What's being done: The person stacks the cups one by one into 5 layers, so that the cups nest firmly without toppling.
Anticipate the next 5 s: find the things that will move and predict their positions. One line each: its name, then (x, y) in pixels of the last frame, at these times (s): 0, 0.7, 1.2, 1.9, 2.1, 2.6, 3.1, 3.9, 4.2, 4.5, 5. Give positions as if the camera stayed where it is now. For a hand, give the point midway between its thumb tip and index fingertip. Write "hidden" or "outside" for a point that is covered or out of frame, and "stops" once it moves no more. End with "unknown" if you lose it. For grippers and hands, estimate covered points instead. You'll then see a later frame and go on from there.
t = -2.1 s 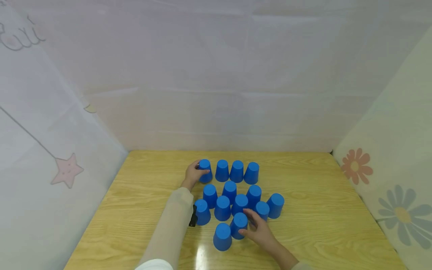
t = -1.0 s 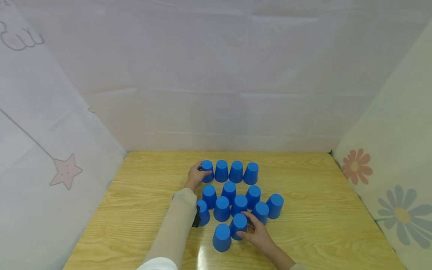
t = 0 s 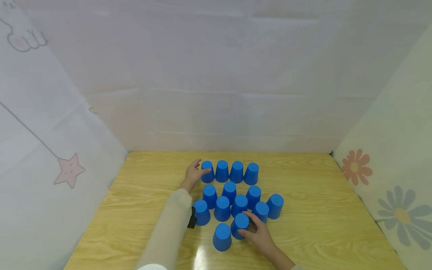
blue plastic cup: (240, 226) (245, 226) (253, 222) (264, 205) (269, 194) (275, 181) (274, 175) (273, 176) (271, 176) (269, 177) (267, 176)
left hand: (200, 164) (190, 157) (177, 170) (172, 195) (173, 197) (174, 200) (176, 199) (176, 201) stops
right hand: (235, 219) (241, 219) (248, 216) (262, 199) (268, 189) (273, 175) (270, 169) (270, 170) (267, 170) (266, 170) (264, 171)

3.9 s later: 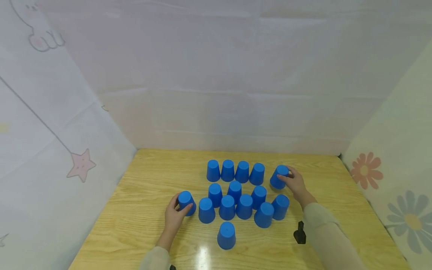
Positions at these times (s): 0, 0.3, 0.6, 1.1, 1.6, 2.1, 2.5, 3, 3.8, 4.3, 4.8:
blue plastic cup: (187, 203) (186, 204) (187, 204) (186, 204) (186, 204) (185, 204) (184, 198) (183, 191) (195, 174) (207, 164) (217, 157)
right hand: (276, 171) (273, 171) (272, 171) (270, 172) (270, 171) (269, 171) (268, 170) (272, 170) (273, 171) (279, 175) (273, 188)

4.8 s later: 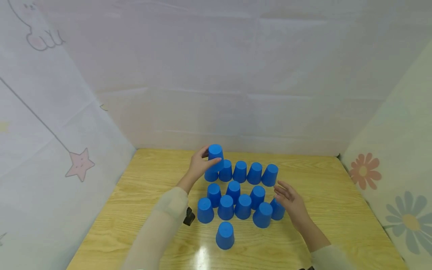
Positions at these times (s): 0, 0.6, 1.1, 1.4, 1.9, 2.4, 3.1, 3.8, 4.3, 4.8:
blue plastic cup: (215, 157) (227, 154) (230, 154) (230, 155) (233, 156) stops
blue plastic cup: (225, 235) (225, 235) (225, 235) (225, 235) (225, 235) (225, 236) (225, 240) (234, 230) (244, 211) (253, 190)
left hand: (212, 152) (223, 149) (226, 148) (227, 149) (230, 151) (231, 152) (226, 149) (213, 153) (203, 165) (197, 180)
right hand: (271, 188) (242, 217) (228, 230) (223, 233) (220, 231) (217, 231) (218, 234) (228, 224) (238, 207) (248, 186)

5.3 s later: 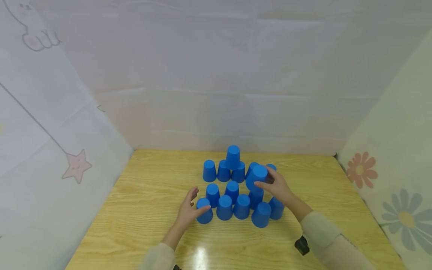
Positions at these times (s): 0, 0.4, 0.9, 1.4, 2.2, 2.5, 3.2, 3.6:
blue plastic cup: (257, 179) (258, 172) (258, 167) (257, 163) (254, 160) (254, 159) stops
blue plastic cup: (204, 211) (204, 211) (203, 212) (202, 213) (197, 209) (196, 202) (200, 182) (204, 167)
left hand: (198, 196) (200, 203) (200, 207) (198, 209) (193, 205) (192, 199) (198, 178) (201, 165)
right hand: (251, 175) (252, 168) (253, 163) (251, 159) unknown

